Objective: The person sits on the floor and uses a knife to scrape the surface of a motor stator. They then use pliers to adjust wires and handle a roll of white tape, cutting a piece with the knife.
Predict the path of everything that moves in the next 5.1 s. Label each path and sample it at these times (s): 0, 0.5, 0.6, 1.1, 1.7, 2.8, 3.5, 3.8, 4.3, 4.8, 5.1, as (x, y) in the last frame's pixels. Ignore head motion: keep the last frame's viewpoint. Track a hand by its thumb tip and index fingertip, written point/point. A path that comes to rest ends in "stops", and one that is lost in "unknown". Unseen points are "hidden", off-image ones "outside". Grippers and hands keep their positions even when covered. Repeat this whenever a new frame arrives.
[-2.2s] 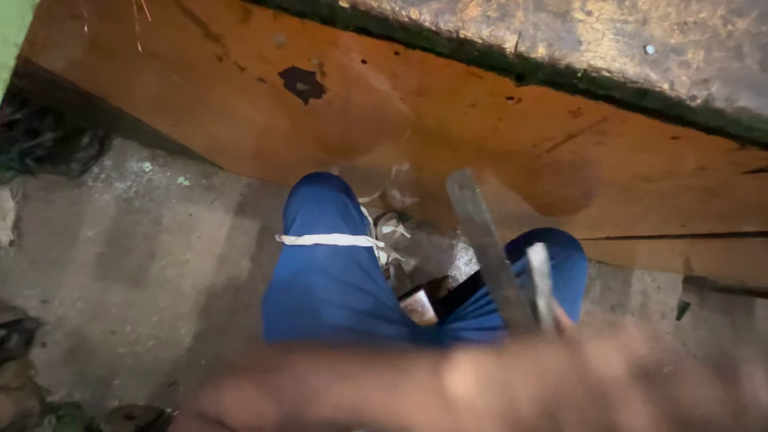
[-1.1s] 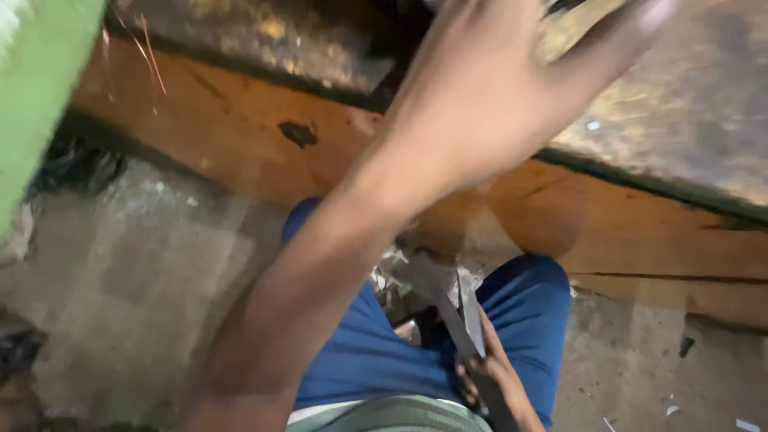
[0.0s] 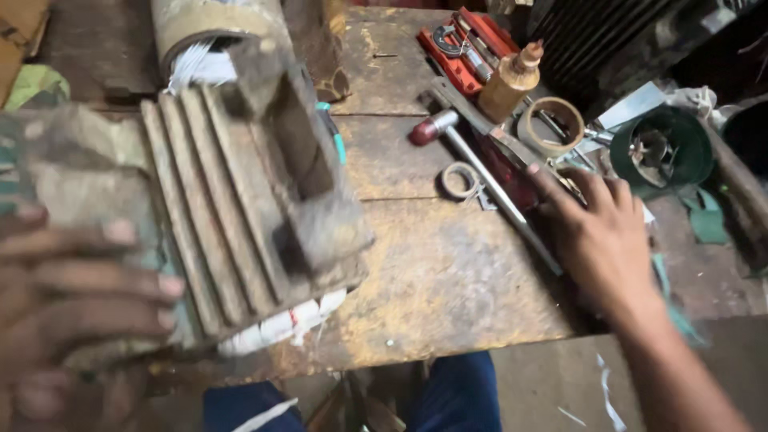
finned motor stator with white windings and lead wires: (258, 210) (285, 209) (312, 197) (319, 178) (355, 196) (339, 224) (331, 243) (276, 209) (147, 241) (176, 200) (151, 214)
small dark knife: (540, 178) (470, 256) (477, 271) (513, 304) (523, 372) (506, 312) (445, 304) (360, 267) (186, 284) (205, 282) (449, 237)
long flat steel blade with teal end: (552, 198) (536, 192) stops
left hand: (124, 324)/(141, 299) (399, 269)/(347, 298) (436, 250)/(380, 276) (490, 160)/(440, 133) (190, 170)/(180, 170) (457, 211)/(433, 165) (435, 230)/(406, 178) (259, 159)/(204, 148) (161, 360)/(149, 359) (147, 304)/(131, 292) (163, 414)/outside
right hand: (544, 217)/(534, 174) (459, 308)/(473, 266) (467, 346)/(480, 291) (549, 352)/(543, 320) (511, 404)/(515, 380) (496, 332)/(492, 327) (394, 338)/(424, 278) (351, 301)/(351, 216) (236, 227)/(155, 224) (270, 280)/(179, 220) (412, 249)/(393, 231)

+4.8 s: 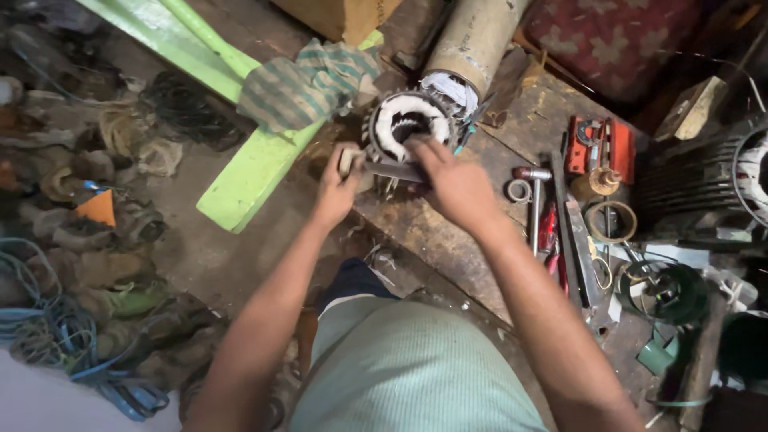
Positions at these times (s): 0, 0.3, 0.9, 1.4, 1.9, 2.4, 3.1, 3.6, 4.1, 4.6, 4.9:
small dark knife: (402, 173) (497, 230) (467, 241) (417, 232) (393, 243) (394, 231) (388, 248) (390, 212) (401, 220) (413, 207) (391, 231)
left hand: (362, 164)/(357, 154) (365, 201)/(351, 191) (384, 214)/(379, 203) (382, 218)/(382, 227) (360, 243)/(361, 243) (361, 251)/(353, 252) (371, 257)/(373, 252) (335, 261)/(342, 247) (342, 263)/(345, 257) (340, 245)/(348, 231) (328, 252)/(337, 238)
right hand: (419, 188)/(411, 148) (477, 222)/(476, 209) (453, 248)/(447, 251) (419, 237)/(419, 216) (409, 243)/(412, 230) (396, 239)/(394, 225) (395, 246)/(399, 237) (389, 237)/(399, 230) (394, 241)/(400, 223) (398, 226)/(409, 217) (386, 237)/(394, 228)

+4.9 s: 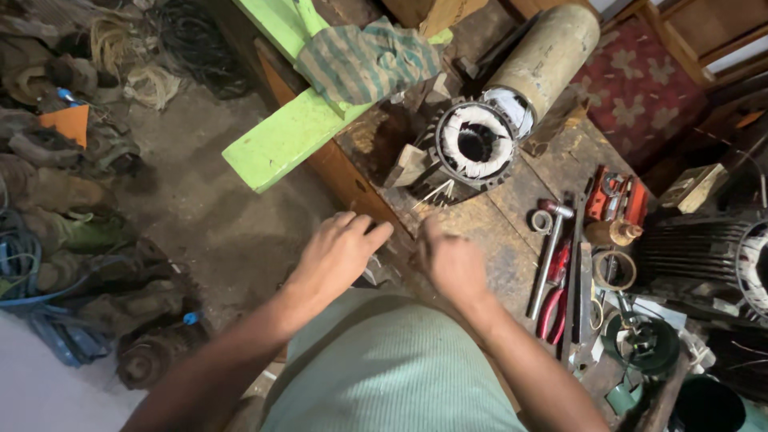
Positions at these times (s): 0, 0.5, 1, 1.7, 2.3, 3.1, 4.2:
small dark knife: (424, 234) (423, 228) (427, 210) (400, 239) (406, 237) (422, 206) (408, 233)

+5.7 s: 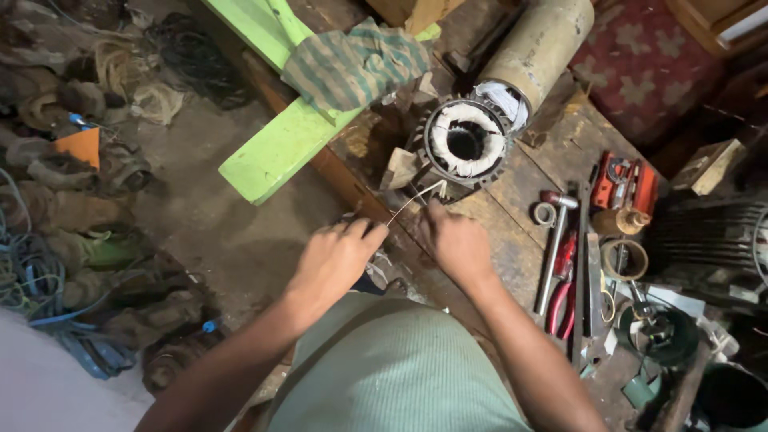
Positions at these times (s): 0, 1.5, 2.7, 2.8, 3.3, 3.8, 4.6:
small dark knife: (426, 210) (470, 250) (419, 235) (448, 216) (406, 243) (385, 253) (405, 242)
left hand: (360, 243)/(376, 227) (422, 248)/(417, 243) (380, 257)/(366, 247) (380, 250)/(370, 237) (362, 263)/(371, 254) (370, 267)/(369, 260) (369, 255)/(367, 253)
right hand: (411, 237)/(417, 227) (455, 248)/(458, 240) (419, 245)/(421, 241) (442, 233)/(446, 237) (412, 241)/(423, 234) (399, 263)/(400, 243) (408, 247)/(412, 233)

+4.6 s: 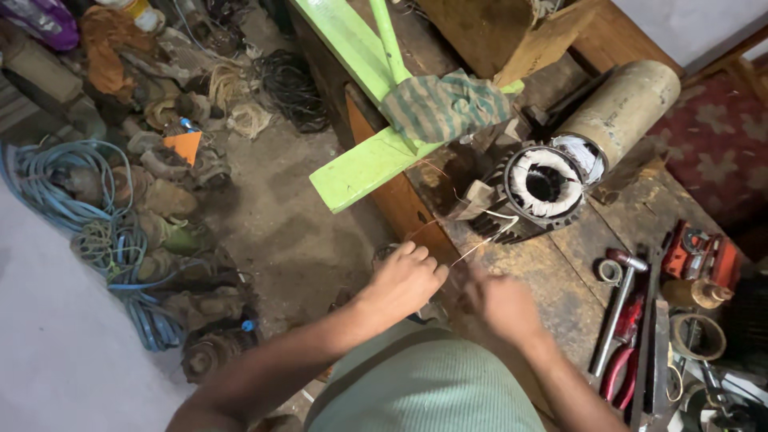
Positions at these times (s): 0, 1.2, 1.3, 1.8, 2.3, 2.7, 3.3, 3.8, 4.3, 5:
small dark knife: (466, 274) (444, 280) (467, 282) (492, 251) (457, 279) (458, 266) (458, 280) (463, 266) (458, 272) (470, 271)
left hand: (431, 278)/(430, 276) (427, 285)/(427, 280) (440, 284)/(441, 281) (427, 275)/(438, 270) (440, 280)/(442, 278) (427, 270)/(439, 261) (441, 278)/(443, 272) (427, 275)/(445, 267) (437, 276)/(439, 271) (435, 273)/(440, 270)
right hand: (468, 279)/(474, 267) (459, 292)/(464, 272) (469, 289)/(471, 264) (467, 273)/(480, 264) (464, 286)/(468, 272) (473, 276)/(483, 269) (467, 283)/(470, 268) (470, 274)/(480, 267) (463, 282)/(471, 268) (473, 274)/(481, 258)

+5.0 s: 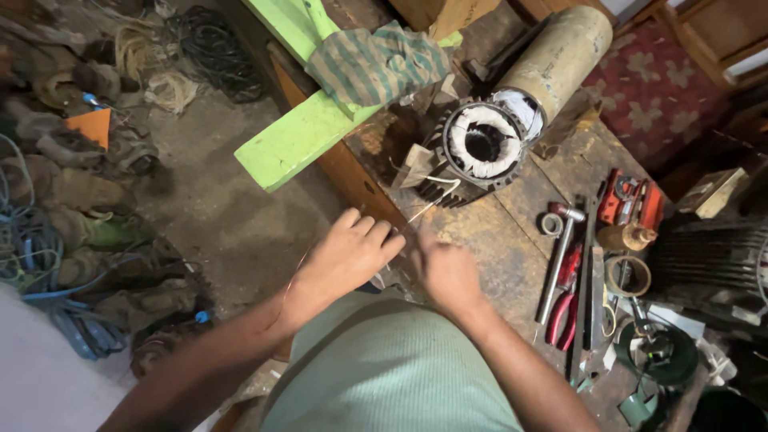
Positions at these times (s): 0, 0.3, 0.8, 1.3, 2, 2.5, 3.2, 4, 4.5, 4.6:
small dark knife: (416, 240) (404, 238) (489, 229) (430, 212) (480, 199) (416, 239) (481, 249) (471, 249) (394, 250) (421, 240)
left hand: (379, 248)/(383, 243) (381, 268)/(394, 248) (398, 222)/(416, 228) (382, 246)/(383, 242) (385, 208)/(391, 215) (374, 245)/(376, 241) (428, 206)/(408, 203) (424, 217)/(424, 212) (375, 257)/(384, 254) (372, 258)/(381, 256)
right hand: (419, 243)/(427, 225) (416, 254)/(419, 232) (482, 237)/(481, 243) (416, 241)/(427, 234) (454, 226)/(463, 221) (413, 247)/(420, 226) (472, 254)/(465, 258) (465, 260)/(468, 267) (413, 253)/(417, 243) (417, 251)/(422, 241)

